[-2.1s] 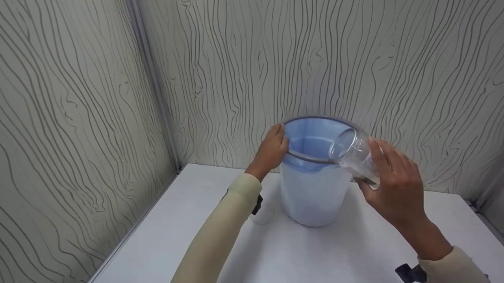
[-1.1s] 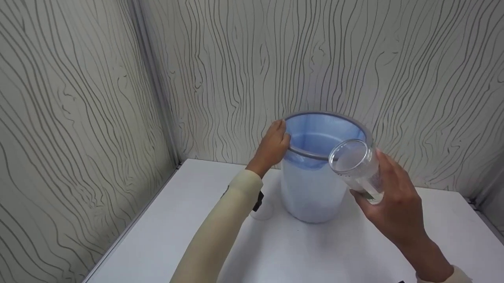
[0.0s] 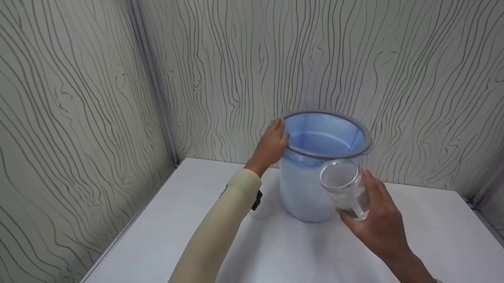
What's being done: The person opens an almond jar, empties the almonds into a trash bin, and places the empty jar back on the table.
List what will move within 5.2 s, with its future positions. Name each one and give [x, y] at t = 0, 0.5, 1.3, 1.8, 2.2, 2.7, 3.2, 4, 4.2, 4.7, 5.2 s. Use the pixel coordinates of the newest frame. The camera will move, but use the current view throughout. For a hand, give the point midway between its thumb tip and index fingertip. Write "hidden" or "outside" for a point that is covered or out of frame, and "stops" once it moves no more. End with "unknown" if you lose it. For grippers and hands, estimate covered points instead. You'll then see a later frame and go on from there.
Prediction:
clear glass jar: [345, 189] [343, 195] [342, 204] [337, 210] [331, 216] [325, 224] [321, 227] [315, 234] [313, 236] [311, 240] [311, 241]
right hand: [356, 197] [353, 203] [350, 211] [345, 218] [339, 224] [333, 232] [329, 235] [323, 241] [322, 242] [320, 247] [319, 247]

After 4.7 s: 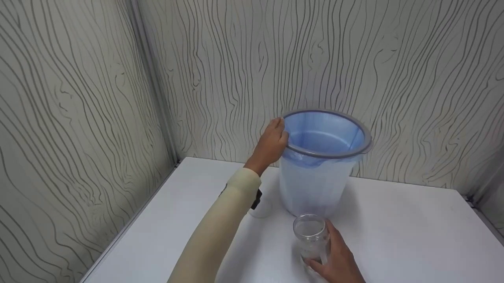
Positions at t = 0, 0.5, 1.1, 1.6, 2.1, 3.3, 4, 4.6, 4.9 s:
right hand: [320, 246] [319, 245] [320, 246] [324, 246] [321, 246] [313, 244] [313, 244] [314, 241] [326, 234]

